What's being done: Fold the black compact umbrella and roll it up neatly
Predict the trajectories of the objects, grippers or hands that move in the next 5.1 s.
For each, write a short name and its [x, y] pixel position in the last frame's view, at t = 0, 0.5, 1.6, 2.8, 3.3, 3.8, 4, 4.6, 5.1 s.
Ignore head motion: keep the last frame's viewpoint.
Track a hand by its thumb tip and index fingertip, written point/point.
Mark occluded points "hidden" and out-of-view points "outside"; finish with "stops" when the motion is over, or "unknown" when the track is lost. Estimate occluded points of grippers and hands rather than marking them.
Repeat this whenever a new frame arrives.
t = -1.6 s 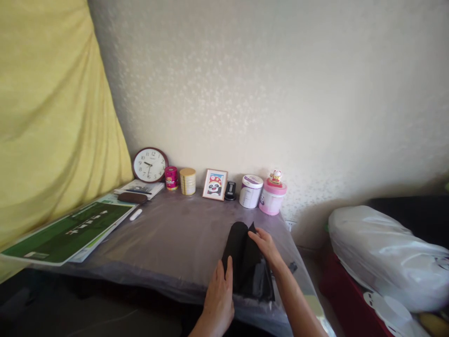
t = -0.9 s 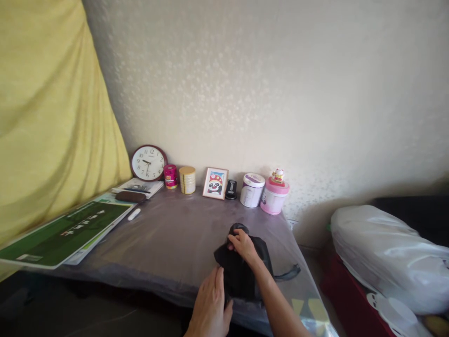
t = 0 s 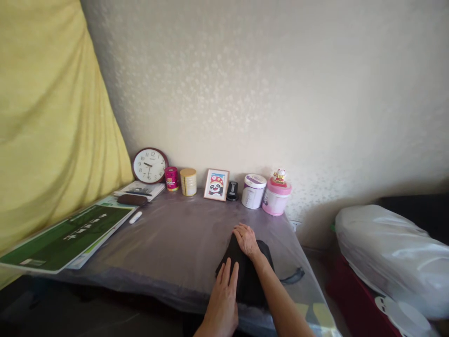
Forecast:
left hand: [228, 305]/[236, 265] [229, 298]/[233, 262] [229, 304]/[233, 263] [232, 299]/[237, 264] [230, 300]/[233, 263] [225, 302]/[228, 260] [224, 299]/[227, 258] [227, 307]/[231, 263] [228, 309]/[231, 269]

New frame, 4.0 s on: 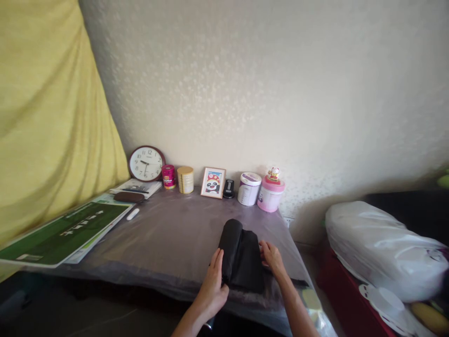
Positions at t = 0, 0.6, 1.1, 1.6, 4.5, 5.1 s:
left hand: [220, 287]/[223, 250] [223, 294]/[226, 254] [224, 296]/[227, 260] [218, 286]/[215, 258] [223, 286]/[217, 250] [222, 290]/[220, 253]
right hand: [262, 241]/[258, 247] [254, 233]/[251, 242] [233, 228]/[234, 226] [224, 232]/[221, 235] [257, 245]/[251, 246] [242, 233]/[243, 236]

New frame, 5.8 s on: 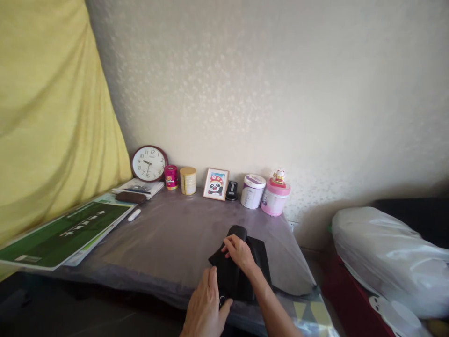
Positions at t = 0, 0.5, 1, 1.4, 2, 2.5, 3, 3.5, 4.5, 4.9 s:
left hand: [222, 296]/[216, 267] [227, 298]/[229, 263] [228, 297]/[226, 262] [229, 299]/[227, 261] [220, 304]/[225, 262] [223, 301]/[219, 258] [230, 290]/[228, 268] [233, 296]/[231, 264] [222, 305]/[227, 260] [221, 304]/[225, 261]
right hand: [226, 240]/[224, 245] [224, 252]/[220, 258] [251, 229]/[249, 226] [266, 249]/[263, 251] unknown

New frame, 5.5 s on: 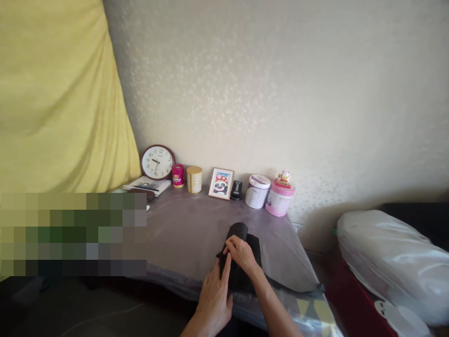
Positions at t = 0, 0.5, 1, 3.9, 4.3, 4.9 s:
black compact umbrella: [238, 260] [239, 259] [238, 258] [235, 250] [240, 247] [242, 247]
left hand: [224, 297]/[226, 256] [229, 286]/[230, 261] [230, 288]/[230, 258] [244, 301]/[239, 294] [244, 301]/[234, 274] [245, 302]/[233, 267]
right hand: [229, 242]/[226, 248] [228, 246]/[224, 249] [230, 242]/[224, 244] [241, 228]/[247, 224] [246, 229]/[251, 223] [249, 232]/[252, 227]

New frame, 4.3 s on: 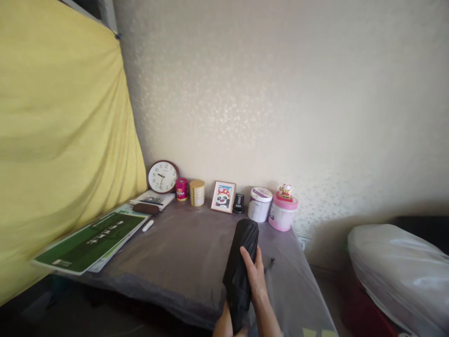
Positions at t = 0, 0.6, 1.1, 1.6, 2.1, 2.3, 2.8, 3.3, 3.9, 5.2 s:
black compact umbrella: [240, 267] [242, 266] [243, 269] [240, 273] [239, 275] [238, 276] [240, 277] [238, 277] [235, 275] [229, 273]
left hand: [244, 328]/[234, 296] [245, 330]/[233, 288] [244, 327]/[236, 282] [244, 325]/[238, 285] [242, 329]/[238, 286] [237, 333]/[231, 284] [237, 336]/[236, 292] [240, 310]/[232, 282] [232, 303]/[221, 269] [220, 305]/[228, 280]
right hand: [244, 248]/[251, 240] [248, 250]/[251, 244] [248, 251]/[244, 249] [245, 252]/[242, 251] [244, 255]/[240, 255] [239, 257]/[242, 252] [243, 257]/[242, 256] [244, 259]/[240, 259] [239, 262]/[239, 258] [231, 268]/[230, 270]

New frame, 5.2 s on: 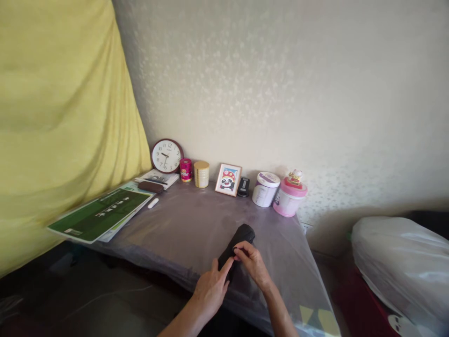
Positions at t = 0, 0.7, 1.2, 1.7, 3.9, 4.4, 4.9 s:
black compact umbrella: [233, 253] [229, 257] [229, 255] [227, 253] [229, 247] [250, 260] [249, 261]
left hand: [223, 280]/[231, 259] [217, 290]/[220, 257] [206, 294]/[222, 259] [208, 280]/[208, 253] [221, 285]/[220, 270] [224, 286]/[230, 255] [227, 289]/[226, 252]
right hand: [235, 249]/[234, 251] [239, 240]/[236, 237] [235, 249]/[231, 246] [269, 261]/[265, 259] [255, 255]/[255, 265] [279, 287]/[280, 291] [268, 244]/[261, 230]

